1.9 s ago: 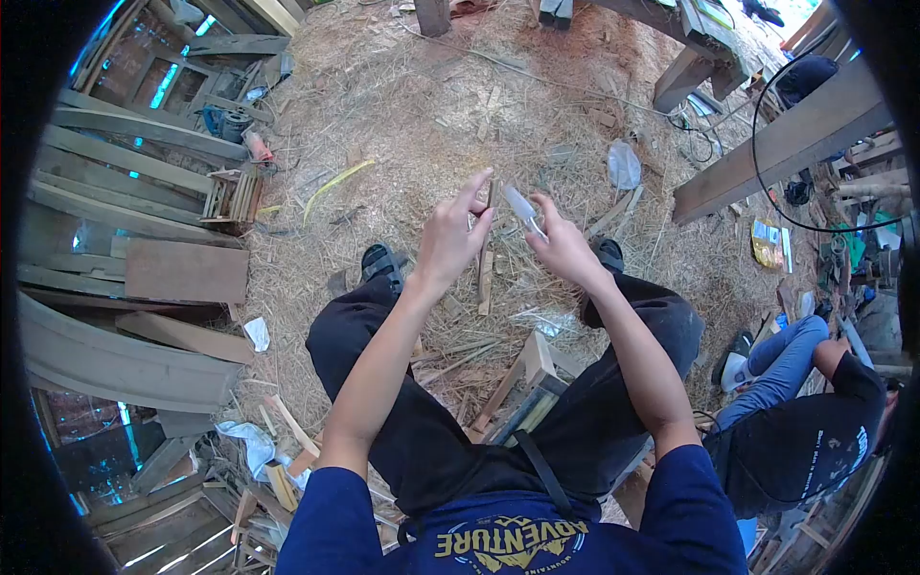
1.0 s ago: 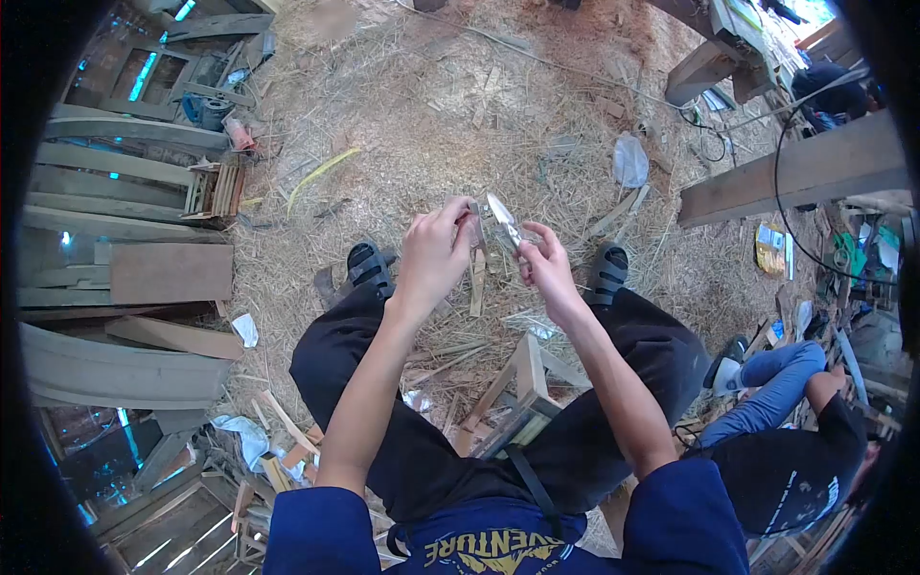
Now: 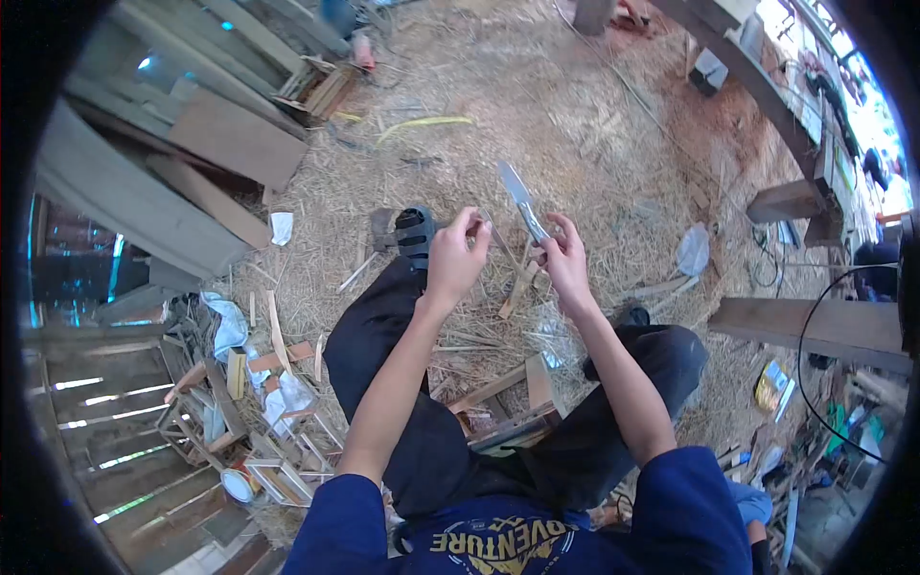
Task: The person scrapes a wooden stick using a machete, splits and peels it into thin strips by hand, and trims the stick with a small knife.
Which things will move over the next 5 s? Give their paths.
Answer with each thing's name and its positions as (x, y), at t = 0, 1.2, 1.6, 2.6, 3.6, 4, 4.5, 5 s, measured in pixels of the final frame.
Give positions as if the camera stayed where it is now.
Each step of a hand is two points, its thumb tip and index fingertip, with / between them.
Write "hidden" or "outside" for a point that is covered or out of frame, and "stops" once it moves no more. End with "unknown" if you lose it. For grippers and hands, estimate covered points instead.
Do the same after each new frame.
small silver knife: (525, 206) (435, 249) (365, 284) hidden hidden hidden hidden hidden
thin wooden stick: (505, 247) (389, 323) (345, 359) (298, 365) (310, 548) (320, 542) (328, 510) (345, 491)
left hand: (491, 221)/(484, 218) (368, 301)/(367, 296) (317, 336)/(314, 330) (261, 329)/(262, 323) (335, 564)/(332, 558) (371, 548)/(372, 542) (368, 519)/(369, 515) (381, 492)/(381, 492)
right hand: (543, 239)/(548, 216) (435, 278)/(437, 257) (377, 303)/(374, 279) (285, 339)/(288, 333) (276, 551)/(276, 549) (295, 546)/(291, 542) (332, 514)/(334, 512) (348, 495)/(350, 493)

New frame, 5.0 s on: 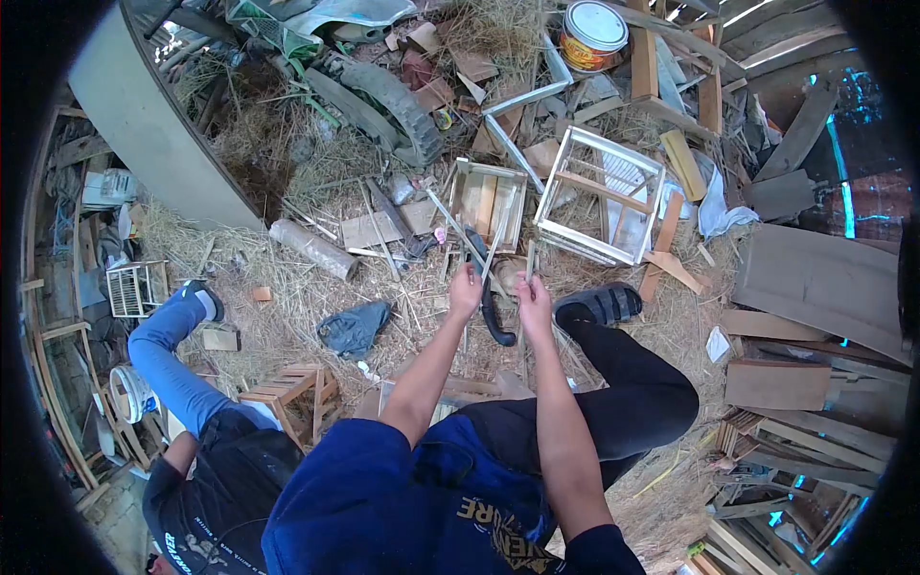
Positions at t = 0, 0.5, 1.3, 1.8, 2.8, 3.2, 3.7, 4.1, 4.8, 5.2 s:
thin wooden stick: (528, 280) (521, 268) (506, 294) (500, 282) (556, 327) (556, 323) (520, 298) (486, 269) (486, 254) (491, 229)
black machete with curved handle: (486, 292) (486, 292) (497, 292) (492, 305) (495, 324) (506, 317) (489, 303) (466, 286) (467, 265) (476, 241)
left hand: (475, 273)/(472, 266) (483, 246)/(480, 227) (496, 271)/(499, 262) (493, 318)/(498, 309) (493, 332)/(487, 299) (504, 328)/(497, 321) (473, 309)/(475, 299) (419, 276)/(427, 279) (414, 252)/(417, 254) (422, 243)/(411, 238)
right hand: (521, 283)/(518, 276) (515, 277)/(513, 271) (509, 283)/(512, 270) (488, 315)/(493, 304) (507, 329)/(516, 325) (520, 324)/(530, 303) (495, 296)/(501, 298) (464, 273)/(474, 281) (459, 241)/(473, 242) (470, 218)/(478, 222)

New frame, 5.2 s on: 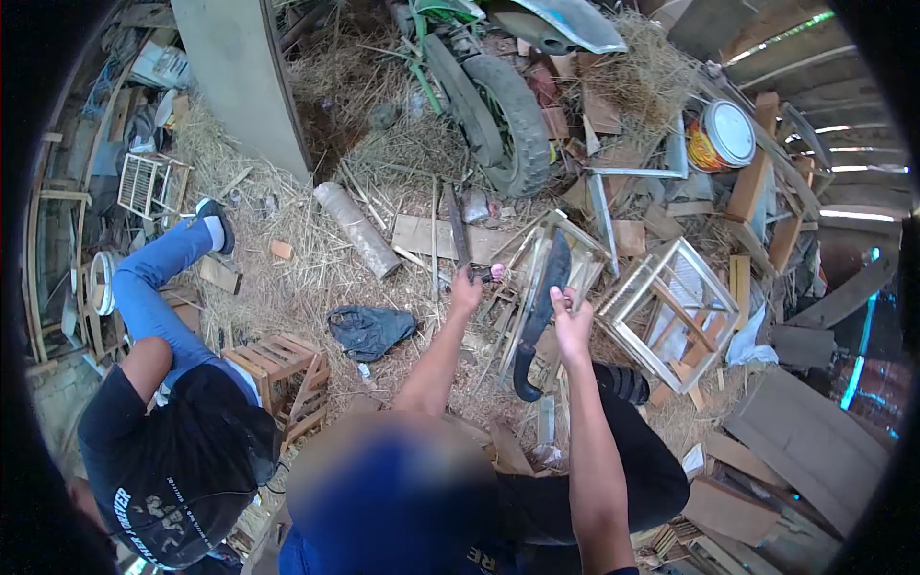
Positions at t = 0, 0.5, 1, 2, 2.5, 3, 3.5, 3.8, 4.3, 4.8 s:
thin wooden stick: (569, 309) (567, 317) (563, 332) (745, 558) outside outside outside outside outside outside
black machete with curved handle: (543, 309) (545, 314) (541, 324) (750, 539) outside outside outside outside outside outside
hammer with wooden handle: (459, 236) (458, 235) (465, 269) (726, 503) outside outside outside outside outside outside
left hand: (478, 276)/(467, 264) (484, 258)/(471, 254) (485, 272)/(475, 276) (718, 538)/(724, 510) outside outside outside outside outside outside
right hand: (554, 290)/(556, 294) (551, 301)/(555, 319) (550, 318)/(549, 329) (755, 544)/(738, 545) outside outside outside outside outside outside

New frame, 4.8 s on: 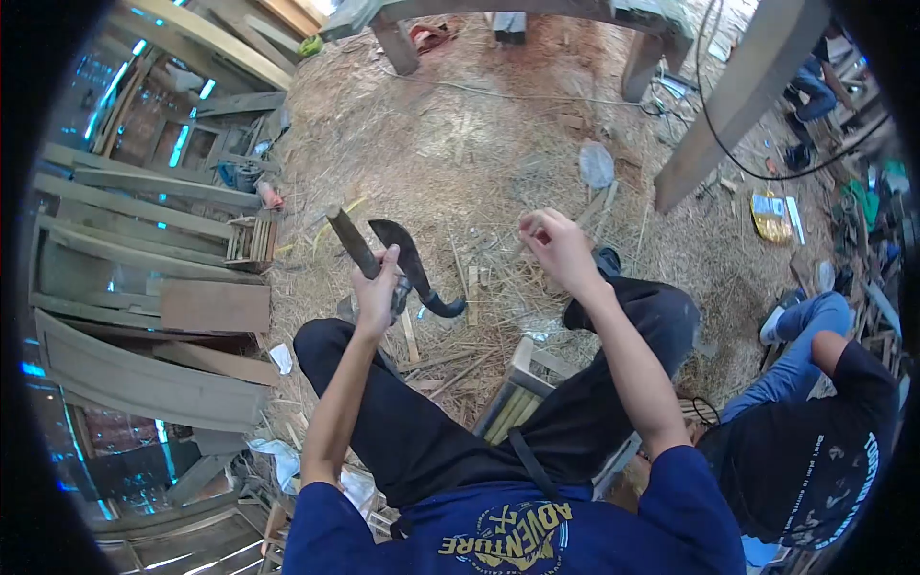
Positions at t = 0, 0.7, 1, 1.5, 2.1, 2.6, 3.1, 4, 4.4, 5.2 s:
thin wooden stick: (523, 244) (452, 234) (430, 248) (430, 245) (427, 249) hidden hidden (428, 248) (427, 249) hidden
black machete with curved handle: (411, 267) (404, 223) (389, 234) (386, 250) (421, 272) (437, 273) (436, 272) (446, 275) (449, 272) (449, 262)
hammer with wooden handle: (365, 259) (366, 217) (364, 220) (358, 235) (400, 253) (417, 258) (417, 255) (415, 264) (416, 265) (415, 257)
left hand: (394, 249)/(397, 258) (389, 207)/(392, 218) (380, 217)/(383, 228) (377, 235)/(378, 241) (415, 260)/(406, 272) (431, 268)/(426, 265) (434, 266)/(429, 253) (430, 257)/(439, 267) (434, 262)/(439, 263) (443, 255)/(442, 249)
right hand: (521, 237)/(523, 226) (473, 234)/(478, 231) (439, 242)/(436, 236) (443, 248)/(440, 239) (443, 245)/(438, 237) (443, 245)/(435, 239) (443, 265)/(431, 249) (448, 268)/(434, 257) (452, 268)/(436, 257) (438, 236)/(444, 222)

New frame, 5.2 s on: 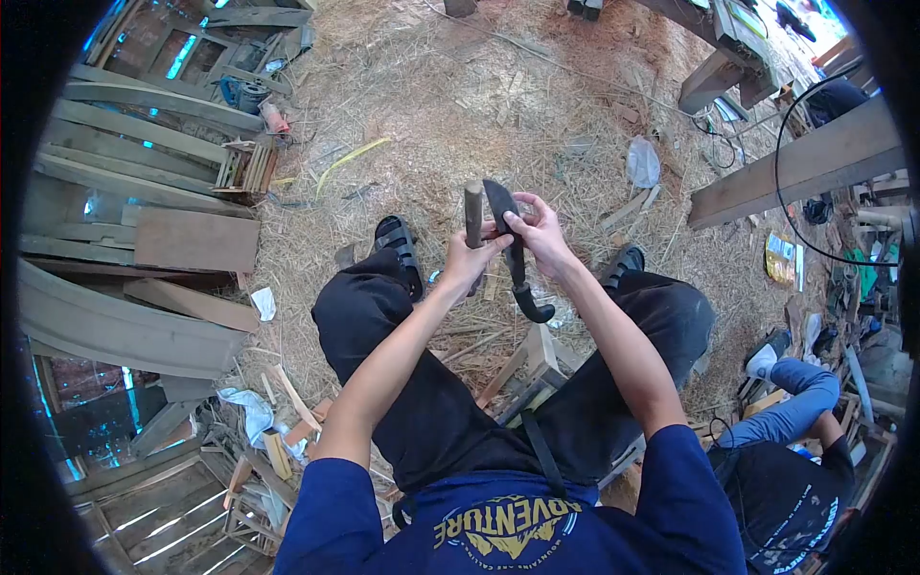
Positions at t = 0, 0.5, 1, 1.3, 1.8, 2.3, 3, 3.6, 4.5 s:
black machete with curved handle: (512, 244) (511, 243) (501, 231) (499, 229) (515, 221) (502, 220) (500, 224) (497, 221) (509, 208)
hammer with wooden handle: (473, 230) (479, 218) (469, 212) (460, 214) (459, 223) (472, 216) (478, 215) (477, 216) (463, 237)
left hand: (509, 236)/(504, 227) (500, 227)/(501, 232) (496, 216)/(490, 225) (490, 214)/(480, 231) (486, 225)/(486, 215) (494, 221)/(494, 213) (494, 225)/(499, 215) (495, 228)/(499, 213) (483, 233)/(483, 247)
right hand: (507, 212)/(512, 196) (496, 208)/(542, 174) (500, 287)/(517, 225) (513, 281)/(516, 252) (527, 233)/(515, 260) (516, 237)/(512, 261) (513, 242)/(513, 263) (512, 246)/(516, 260) (522, 229)/(517, 247)

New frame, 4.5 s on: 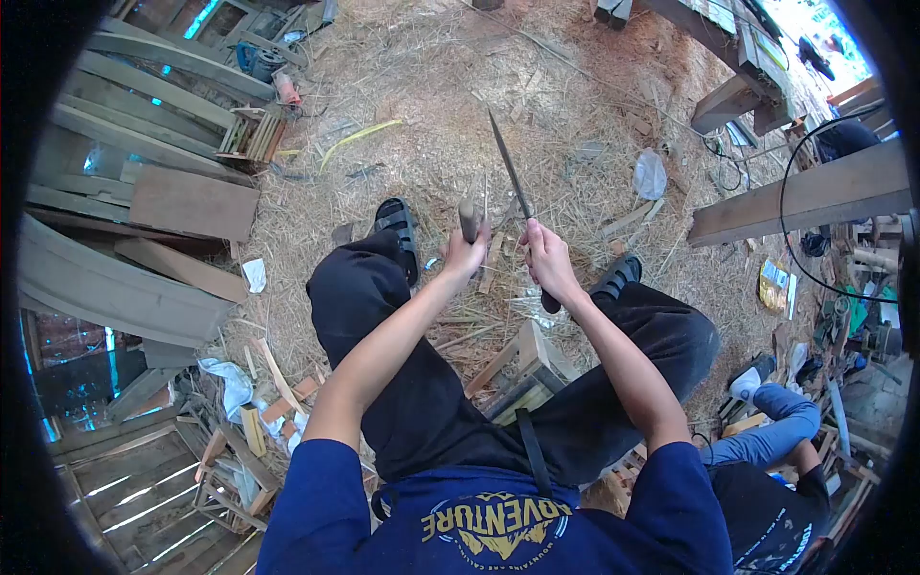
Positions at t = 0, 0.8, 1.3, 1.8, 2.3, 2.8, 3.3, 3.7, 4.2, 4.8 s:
hammer with wooden handle: (469, 226) (440, 194) (437, 206) (416, 163) (484, 171) (474, 214) (476, 222) (468, 217) (454, 210) (469, 208)
left hand: (489, 223)/(487, 238) (426, 190)/(454, 183) (458, 210)/(431, 192) (432, 170)/(430, 191) (485, 203)/(477, 211) (460, 250)/(448, 236) (467, 251)/(455, 241) (461, 248)/(449, 242) (447, 234)/(433, 230) (462, 239)/(446, 232)
right hand: (532, 223)/(524, 241) (530, 223)/(525, 245) (524, 223)/(519, 246) (526, 220)/(521, 242) (523, 211)/(524, 237) (532, 223)/(527, 242) (525, 225)/(524, 245) (517, 217)/(515, 236) stops

